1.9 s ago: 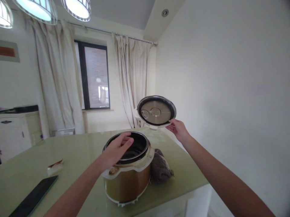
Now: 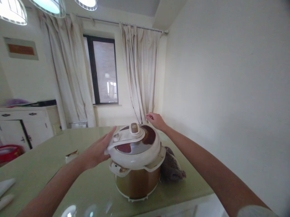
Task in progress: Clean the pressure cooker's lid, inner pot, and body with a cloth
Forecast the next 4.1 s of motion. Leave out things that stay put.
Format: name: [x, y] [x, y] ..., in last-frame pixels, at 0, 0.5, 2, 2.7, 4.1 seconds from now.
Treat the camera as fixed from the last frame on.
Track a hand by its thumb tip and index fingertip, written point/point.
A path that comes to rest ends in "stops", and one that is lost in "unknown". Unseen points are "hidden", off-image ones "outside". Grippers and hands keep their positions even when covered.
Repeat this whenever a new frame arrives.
white and steel pressure cooker lid: [134, 143] [133, 145] [137, 145] [138, 145] [157, 122]
gold pressure cooker body: [137, 178] [137, 178] [137, 178] [137, 178] [158, 140]
gray patterned cloth: [171, 166] [171, 166] [171, 166] [171, 166] [175, 173]
left hand: [114, 153]/[114, 127] [115, 157]/[111, 139] [129, 165]/[125, 153] [128, 164]/[117, 149] [156, 150]/[145, 137]
right hand: [146, 117]/[145, 118] [131, 129]/[132, 120] [129, 139]/[130, 134] [130, 139]/[130, 134] [176, 191]/[175, 178]

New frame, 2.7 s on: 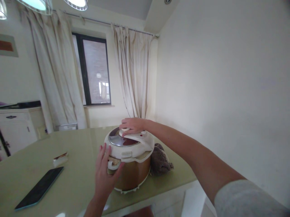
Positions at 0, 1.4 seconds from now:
white and steel pressure cooker lid: [129, 142] [149, 121]
gold pressure cooker body: [131, 172] [150, 138]
gray patterned cloth: [160, 160] [164, 168]
left hand: [120, 160]/[108, 146] [148, 147]/[138, 135]
right hand: [122, 137]/[122, 132] [166, 183]/[165, 172]

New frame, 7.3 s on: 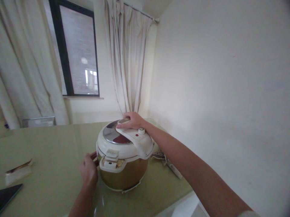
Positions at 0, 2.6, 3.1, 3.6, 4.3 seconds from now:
white and steel pressure cooker lid: [124, 139] [117, 145] [117, 144] [116, 150] [116, 150]
gold pressure cooker body: [123, 172] [117, 183] stops
gray patterned cloth: [165, 161] [165, 161] [165, 161] [165, 161] [169, 152]
right hand: [116, 127]/[126, 123] [104, 130]/[114, 126] [104, 130]/[114, 126] [152, 113]/[149, 115] [166, 152]/[168, 144]

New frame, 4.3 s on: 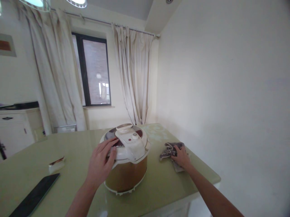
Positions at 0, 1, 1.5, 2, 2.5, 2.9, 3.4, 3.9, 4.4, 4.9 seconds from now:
gray patterned cloth: [174, 154] [123, 137] [133, 127] [124, 139] [124, 133] [138, 125] [124, 134] [117, 141] [139, 130] [124, 131]
left hand: [115, 147]/[118, 140] [117, 157]/[117, 144] [118, 155]/[117, 142] [116, 156]/[117, 143] [116, 154]/[115, 148] [114, 153]/[117, 142] [109, 157]/[114, 145] [106, 159]/[112, 148] [110, 156]/[115, 144] [108, 158]/[114, 146]
right hand: [172, 155]/[173, 147] [128, 134]/[128, 126] [136, 129]/[137, 126] [122, 137]/[124, 130] [115, 145]/[120, 135] [135, 125]/[139, 124] [120, 133]/[125, 130] [107, 151]/[114, 140] [133, 125]/[140, 127] [119, 143]/[122, 132]

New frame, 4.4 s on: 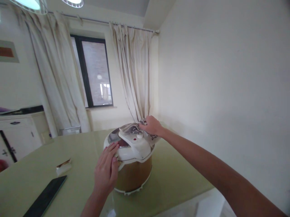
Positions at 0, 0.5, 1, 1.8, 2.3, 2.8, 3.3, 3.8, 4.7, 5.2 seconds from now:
gray patterned cloth: [143, 130] [126, 133] [141, 128] [121, 140] [114, 129] [152, 133] [148, 141] [154, 136] [143, 127] [150, 141]
left hand: [114, 157]/[119, 145] [112, 160]/[118, 147] [112, 161]/[118, 148] [112, 162]/[110, 150] [111, 163]/[104, 150] [109, 160]/[106, 149] [124, 144]/[121, 132] [124, 143]/[121, 132] [125, 142]/[126, 136] [125, 143]/[126, 136]
right hand: [137, 125]/[144, 127] [123, 143]/[126, 132] [137, 129]/[138, 126] [105, 159]/[111, 144] [111, 129]/[116, 125] [141, 126]/[145, 127] [148, 139]/[149, 138] [150, 133]/[148, 132] [143, 124]/[141, 126] [148, 135]/[145, 129]

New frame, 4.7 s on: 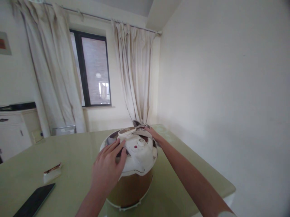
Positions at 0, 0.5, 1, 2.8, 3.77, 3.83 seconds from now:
gray patterned cloth: [143, 131] [151, 147] [140, 139] [127, 189] [146, 187] [147, 187]
right hand: [144, 128]/[141, 130] [149, 141]/[145, 133] [138, 128]/[137, 132] [109, 209]/[97, 200] unknown

